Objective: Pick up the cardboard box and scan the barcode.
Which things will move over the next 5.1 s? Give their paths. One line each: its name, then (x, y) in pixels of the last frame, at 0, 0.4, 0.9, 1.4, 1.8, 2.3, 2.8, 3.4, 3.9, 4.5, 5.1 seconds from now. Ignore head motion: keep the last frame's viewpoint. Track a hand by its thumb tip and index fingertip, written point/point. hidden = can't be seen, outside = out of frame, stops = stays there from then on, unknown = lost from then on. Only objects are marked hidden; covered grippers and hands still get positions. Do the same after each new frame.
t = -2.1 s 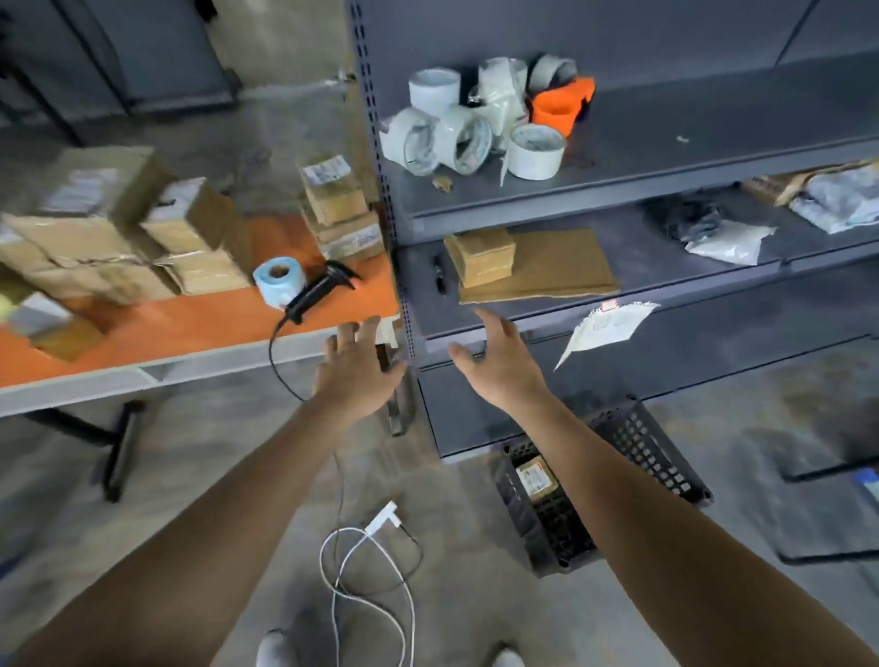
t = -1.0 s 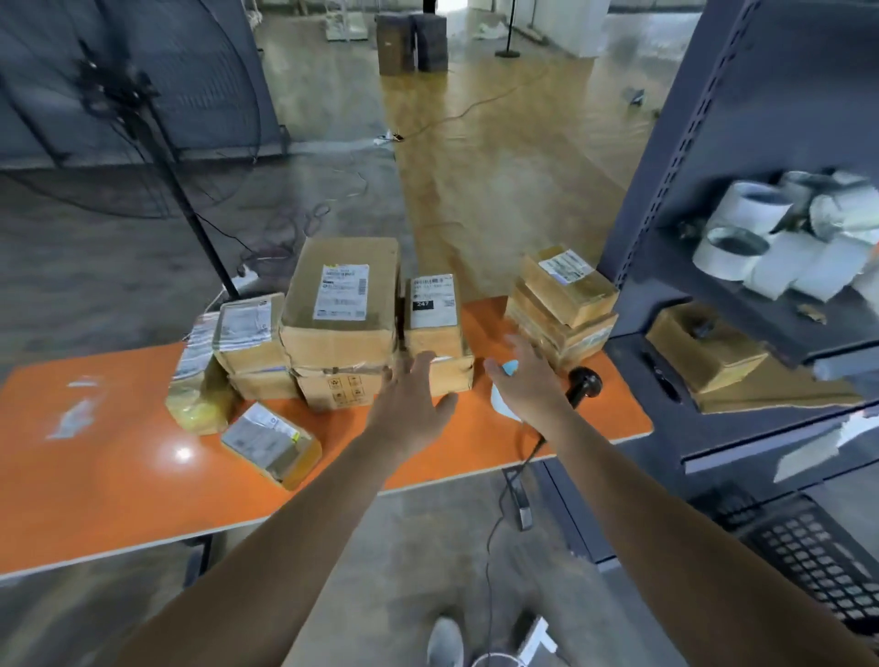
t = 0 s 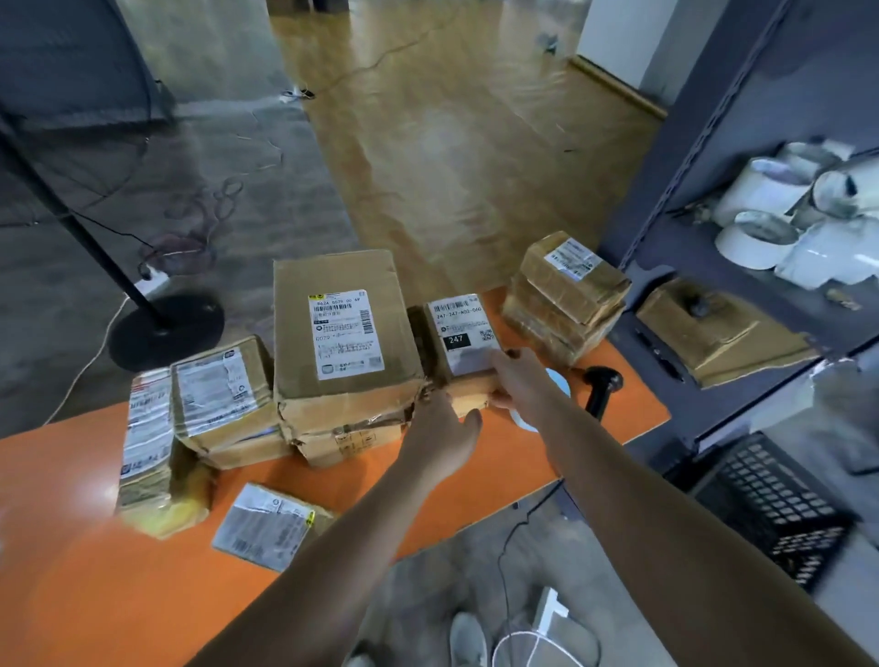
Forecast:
small cardboard box with 247 label: (463, 342) (504, 410) (511, 451) (516, 444) (513, 455) (521, 466) (523, 468) (521, 463) (522, 475) (521, 467) (514, 456)
black barcode scanner: (599, 391) (599, 391) (599, 391) (599, 403) (609, 405) (578, 421) (591, 427) (630, 481) (638, 491) (618, 443) (598, 410)
left hand: (476, 405)/(448, 394) (505, 428)/(470, 405) (511, 462)/(493, 456) (517, 450)/(490, 451) (520, 465)/(483, 461) (523, 483)/(487, 454) (514, 470)/(478, 445) (517, 463)/(466, 420) (518, 478)/(468, 433) (510, 457)/(474, 440) (490, 447)/(472, 435)
right hand: (481, 352)/(492, 356) (527, 424)/(536, 412) (540, 443)/(536, 446) (588, 412)/(607, 414) (597, 418)/(605, 411) (563, 435)/(562, 438) (575, 446)/(575, 432) (612, 485)/(608, 487) (621, 497)/(616, 504) (603, 447)/(599, 445) (582, 407)/(591, 418)

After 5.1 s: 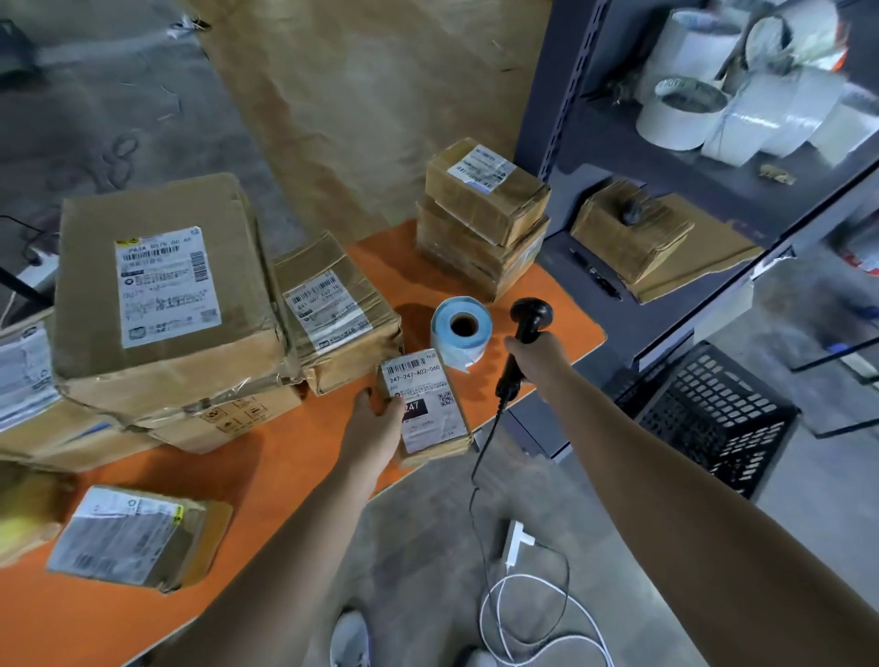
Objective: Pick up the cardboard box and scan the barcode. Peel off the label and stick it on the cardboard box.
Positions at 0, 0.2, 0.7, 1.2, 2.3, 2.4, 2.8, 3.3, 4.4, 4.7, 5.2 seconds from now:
blue label roll: (461, 330) (461, 330) (460, 331) (461, 335) (479, 383) (483, 381) (476, 385) (472, 392) (474, 395) (451, 401) (458, 399)
small white sticker label: hidden hidden hidden hidden (484, 368) (488, 366) (480, 386) (473, 396) (478, 401) (471, 409) (475, 413)
left hand: (398, 398)/(381, 388) (429, 413)/(398, 393) (423, 412)/(391, 403) (409, 409)/(369, 399) (469, 391)/(478, 396) (474, 392)/(480, 394) (449, 384)/(439, 367) (450, 390)/(444, 380) (449, 384)/(448, 386) (441, 385)/(431, 383) (447, 386)/(440, 387)
right hand: (505, 339)/(516, 349) (506, 338)/(515, 343) (470, 339)/(474, 314) (467, 339)/(469, 326) (493, 399)/(497, 380) (493, 395)/(499, 375) (494, 417)/(501, 392) (491, 423)/(499, 394) (488, 425)/(496, 395) (500, 396)/(501, 365) (500, 403)/(497, 389)

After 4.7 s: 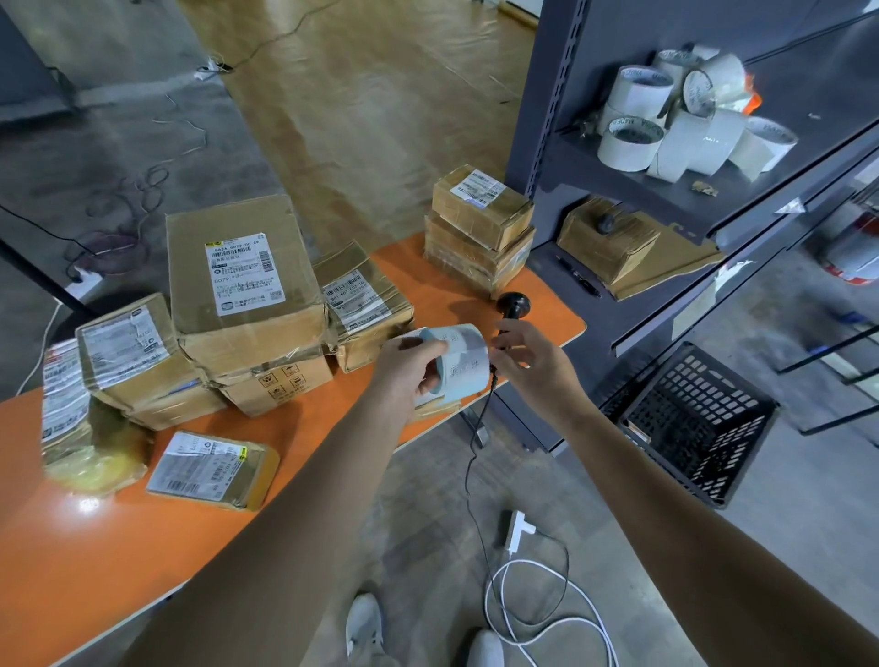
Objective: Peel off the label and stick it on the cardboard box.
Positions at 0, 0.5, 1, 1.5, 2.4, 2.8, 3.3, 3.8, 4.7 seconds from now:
blue label roll: (455, 360) (460, 360) (463, 364) (453, 362) (483, 336) (492, 327) (482, 324) (466, 321) (461, 312)
small white sticker label: (470, 362) (473, 364) (475, 367) (480, 358) (464, 333) (467, 319) (456, 317) (446, 317) (423, 341)
left hand: (447, 344)/(440, 343) (451, 345)/(446, 349) (454, 343)/(446, 347) (439, 345)/(429, 348) (442, 305)/(447, 315) (446, 322)/(445, 322) (438, 327)/(441, 332) (430, 331)/(439, 336) (411, 360)/(415, 362)
right hand: (490, 348)/(490, 325) (491, 356)/(488, 344) (495, 349)/(493, 349) (512, 351)/(507, 355) (477, 322)/(479, 331) (484, 308)/(483, 316) (473, 307)/(470, 312) (468, 310)/(456, 298) (445, 322)/(445, 336)

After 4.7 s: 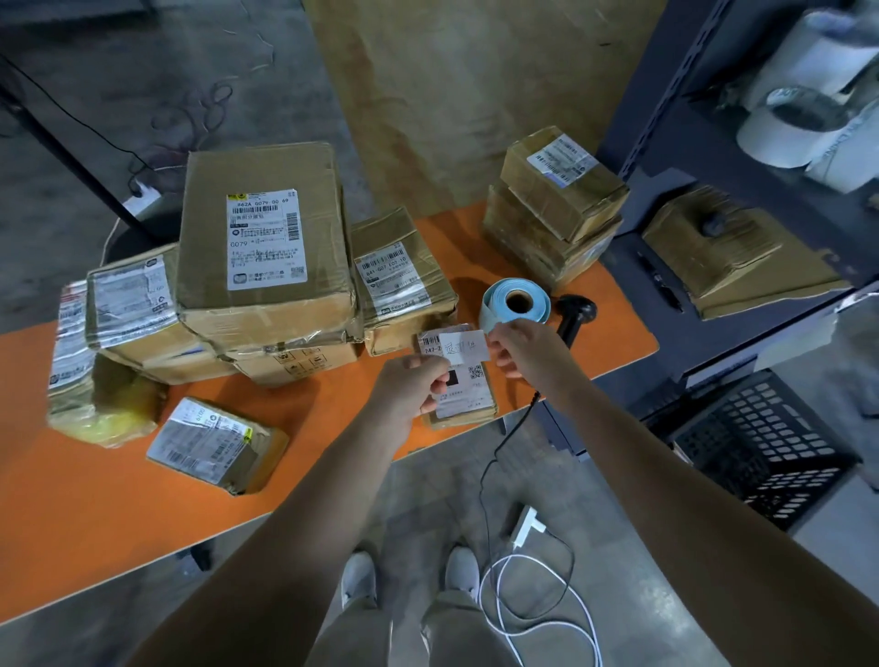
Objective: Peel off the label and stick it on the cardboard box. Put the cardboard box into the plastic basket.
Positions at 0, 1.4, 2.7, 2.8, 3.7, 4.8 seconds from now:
small cardboard box with 247 label: (457, 378) (449, 373) (455, 372) (456, 373) (519, 406) outside
small white sticker label: (463, 347) (451, 397) (452, 398) (453, 398) (511, 440) outside
left hand: (445, 367)/(448, 371) (435, 403)/(429, 408) (448, 419)/(423, 402) (445, 421)/(423, 402) (488, 399)/(482, 420) outside
right hand: (493, 328)/(489, 344) (472, 374)/(483, 392) (464, 406)/(488, 385) (472, 401)/(490, 382) (547, 391)/(559, 403) outside

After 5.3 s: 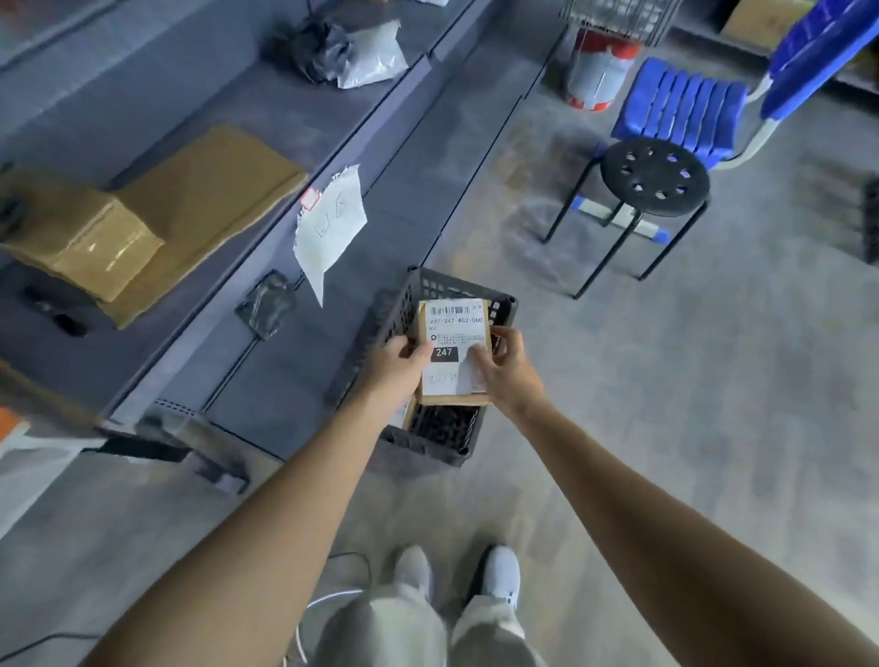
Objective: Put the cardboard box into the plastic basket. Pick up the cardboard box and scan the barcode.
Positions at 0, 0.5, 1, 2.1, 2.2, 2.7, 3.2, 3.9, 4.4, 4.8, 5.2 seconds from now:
small cardboard box with 247 label: (453, 351) (441, 393) (441, 416) (424, 458) (424, 458) hidden hidden hidden hidden hidden hidden
small white sticker label: (446, 378) (434, 410) (437, 436) (422, 472) (422, 472) hidden hidden hidden hidden hidden hidden
left hand: (429, 339)/(425, 351) (428, 381)/(426, 383) (437, 410)/(427, 407) (189, 383)/(79, 308) (27, 472)/outside unknown
right hand: (475, 342)/(488, 330) (450, 387)/(458, 382) (447, 412)/(450, 414) (253, 326)/(244, 228) (136, 396)/(116, 282) outside unknown

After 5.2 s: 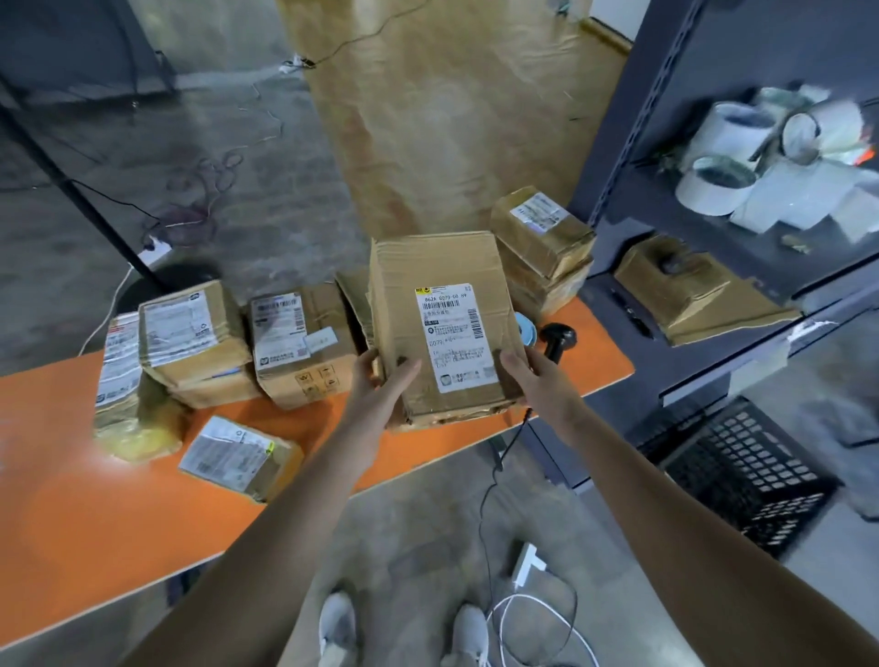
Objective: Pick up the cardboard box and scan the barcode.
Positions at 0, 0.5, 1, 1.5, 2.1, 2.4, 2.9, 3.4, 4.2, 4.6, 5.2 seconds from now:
black barcode scanner: (554, 349) (547, 359) (545, 363) (562, 325) (490, 298) (485, 293) (494, 303) (540, 310) (555, 354) stops
large cardboard box: (444, 327) (436, 323) (442, 329) (441, 321) (404, 303) (399, 304) (400, 306) (426, 305) (436, 311) stops
left hand: (418, 361)/(391, 348) (424, 358)/(380, 336) (434, 362)/(394, 335) (425, 357)/(388, 333) (385, 341)/(337, 317) (375, 342)/(327, 319) (384, 343)/(330, 319) (408, 332)/(372, 324) (424, 334)/(409, 321) (426, 329)/(411, 318) (418, 320)/(413, 323)
right hand: (499, 347)/(488, 351) (547, 338)/(543, 361) (539, 351)/(556, 361) (553, 321)/(555, 324) (460, 287)/(459, 297) (454, 273)/(453, 296) (468, 286)/(468, 308) (522, 299)/(518, 303) (554, 342)/(567, 349) (562, 341)/(570, 352) (566, 342)/(566, 351)

